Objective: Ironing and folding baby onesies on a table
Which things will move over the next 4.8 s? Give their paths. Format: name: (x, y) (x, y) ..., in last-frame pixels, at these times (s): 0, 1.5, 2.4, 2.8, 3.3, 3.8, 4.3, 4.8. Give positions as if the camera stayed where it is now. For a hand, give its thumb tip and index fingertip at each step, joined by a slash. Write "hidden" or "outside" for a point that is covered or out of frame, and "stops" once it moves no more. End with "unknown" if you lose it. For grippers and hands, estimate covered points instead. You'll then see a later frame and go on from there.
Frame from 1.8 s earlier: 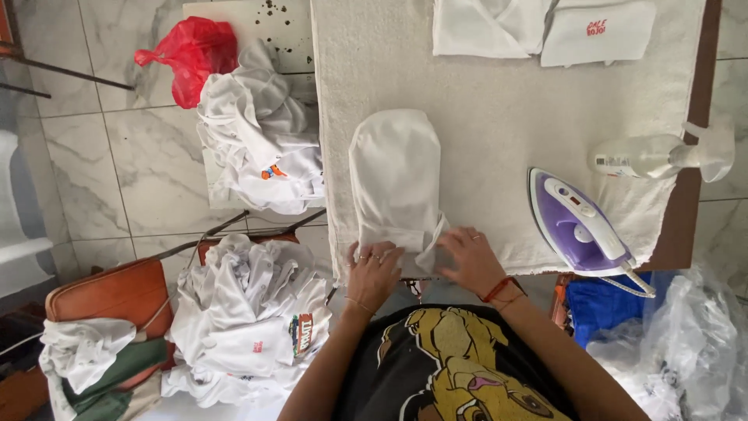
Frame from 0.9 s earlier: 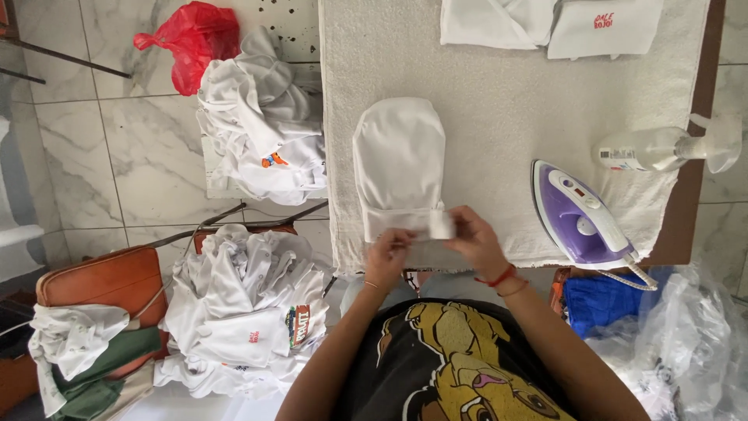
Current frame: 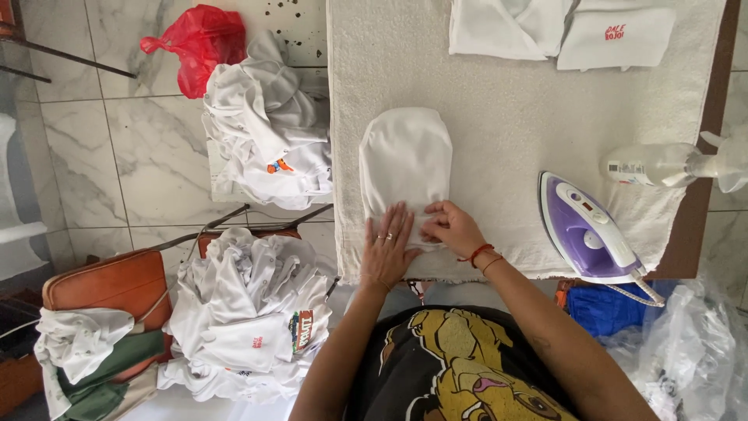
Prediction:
white baby onesie: (406, 175) (409, 168) (404, 195) (404, 197) (401, 197) (405, 193) (401, 198) (391, 169)
left hand: (424, 246)/(411, 208) (391, 143)/(367, 131) (377, 166)/(375, 161) (375, 174)/(367, 167) (373, 177)/(368, 169) (396, 188)/(404, 176) (386, 242)/(392, 227) (360, 169)/(350, 168)
right hand: (422, 226)/(425, 216) (496, 110)/(503, 105) (433, 176)/(423, 161) (431, 190)/(431, 174) (443, 171)/(437, 165) (428, 180)/(415, 171) (435, 235)/(420, 224) (426, 162)/(431, 156)

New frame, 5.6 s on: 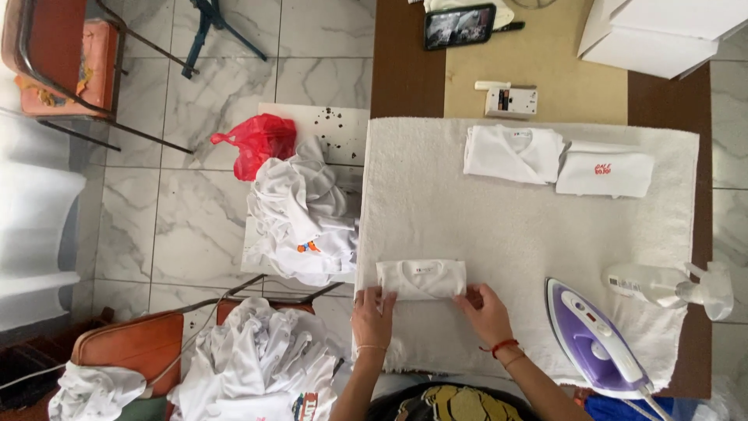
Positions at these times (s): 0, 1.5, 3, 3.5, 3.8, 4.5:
white baby onesie: (422, 280) (423, 279) (523, 158) stops
left hand: (390, 295)/(383, 297) (409, 285)/(396, 291) (316, 344)/(305, 327) (284, 349)/(284, 340) (316, 283)/(312, 274) (295, 269)/(284, 258)
right hand: (455, 298)/(463, 294) (453, 278)/(460, 284) (350, 370)/(348, 364) (324, 385)/(325, 374) (329, 385)/(330, 376) (385, 345)/(382, 331)

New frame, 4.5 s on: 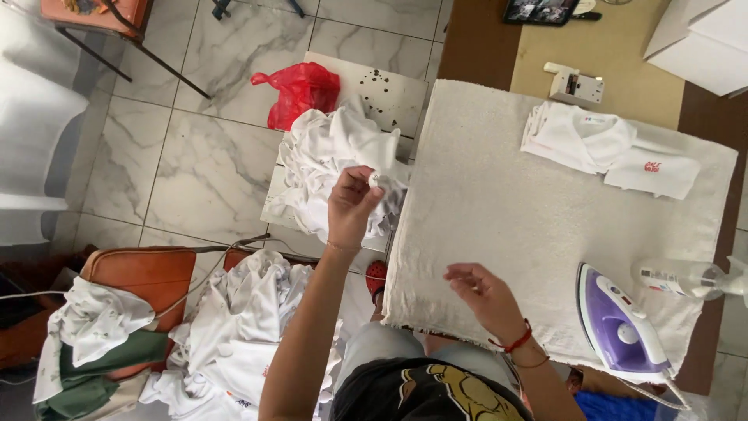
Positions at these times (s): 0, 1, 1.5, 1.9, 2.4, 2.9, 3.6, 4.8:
white baby onesie: (365, 158) (606, 226) (499, 258) (499, 254) (507, 244) (514, 254) (546, 280) (547, 288)
left hand: (382, 191)/(372, 180) (525, 249)/(532, 251) (431, 276)/(445, 266) (464, 257)/(459, 254) (490, 266)/(489, 273) (509, 289)/(499, 285) (548, 312)/(537, 332) (547, 321)/(533, 344)
right hand: (452, 284)/(447, 272) (625, 299)/(644, 308) (538, 281)/(535, 272) (488, 252)/(488, 246) (505, 269)/(511, 275) (520, 298)/(530, 310) (563, 335)/(565, 346) (565, 347)/(581, 357)

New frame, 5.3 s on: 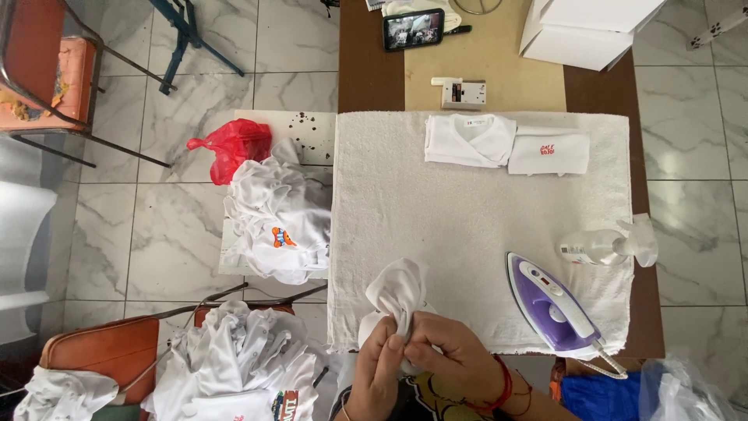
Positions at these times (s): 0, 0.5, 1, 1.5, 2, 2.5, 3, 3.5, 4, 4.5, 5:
white baby onesie: (395, 298) (387, 285) (379, 279) (383, 292) (393, 307) (400, 304) (397, 301) (390, 329) (413, 322) (432, 295) (426, 257)
left hand: (398, 334)/(393, 357) (410, 325)/(399, 337) (392, 315)/(388, 329) (392, 317)/(387, 336) (402, 339)/(392, 355) (405, 340)/(394, 354) (405, 354)/(392, 359) (413, 343)/(416, 319) (346, 332)/(356, 320) (368, 259)/(350, 244) (427, 319)/(429, 316)
right hand: (410, 346)/(420, 361) (408, 311)/(424, 335) (399, 323)/(408, 334) (399, 328)/(412, 350) (409, 351)/(423, 366) (419, 340)/(435, 357) (432, 371)/(440, 383) (426, 342)/(415, 308) (465, 343)/(488, 329) (489, 255)/(499, 239) (493, 274)/(502, 263)

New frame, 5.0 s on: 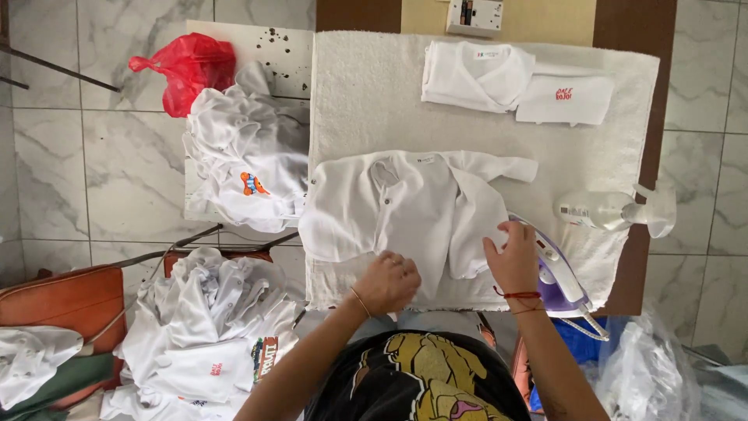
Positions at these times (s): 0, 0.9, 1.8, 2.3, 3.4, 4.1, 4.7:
white baby onesie: (415, 216) (424, 216) (416, 212) (418, 206) (422, 212) (416, 212) (435, 192)
purple and white iron: (555, 271) (555, 271) (440, 255) (445, 251) (420, 258) (446, 203) (404, 193)
left hand: (413, 284)/(415, 281) (437, 296)/(446, 292) (382, 174)/(383, 163) (385, 184)/(377, 157) (354, 267)/(354, 268) (430, 147)/(431, 143) (371, 156)/(359, 165)
right hand: (488, 238)/(499, 227) (555, 219)/(561, 203) (441, 252)/(461, 231) (448, 247)/(467, 228) (412, 268)/(407, 237) (455, 188)/(475, 179) (397, 185)/(410, 163)

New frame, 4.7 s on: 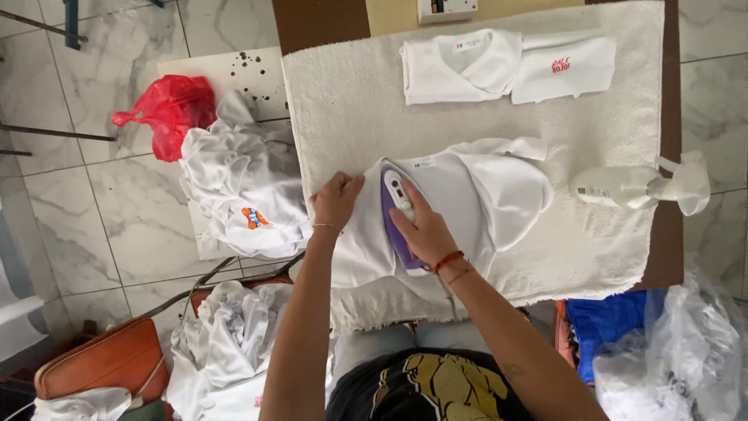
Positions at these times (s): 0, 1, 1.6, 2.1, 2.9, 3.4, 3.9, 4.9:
white baby onesie: (438, 205) (419, 222) (441, 217) (438, 215) (429, 225) (442, 233) (428, 234) (424, 233)
purple and white iron: (404, 218) (456, 231) (424, 225) (408, 235) (594, 271) stops
left hand: (365, 180)/(356, 189) (368, 182)/(359, 190) (369, 184)/(361, 190) (368, 183)/(359, 190) (517, 185)/(528, 163) (421, 236)/(431, 242) (431, 229)/(439, 212) (424, 246)/(417, 236)
right hand: (394, 216)/(404, 187) (457, 221)/(472, 199) (418, 221)/(434, 195) (402, 240)/(409, 206) (612, 266)/(636, 242) (491, 255)/(489, 249) (494, 241)/(501, 224) (485, 259)/(493, 251)

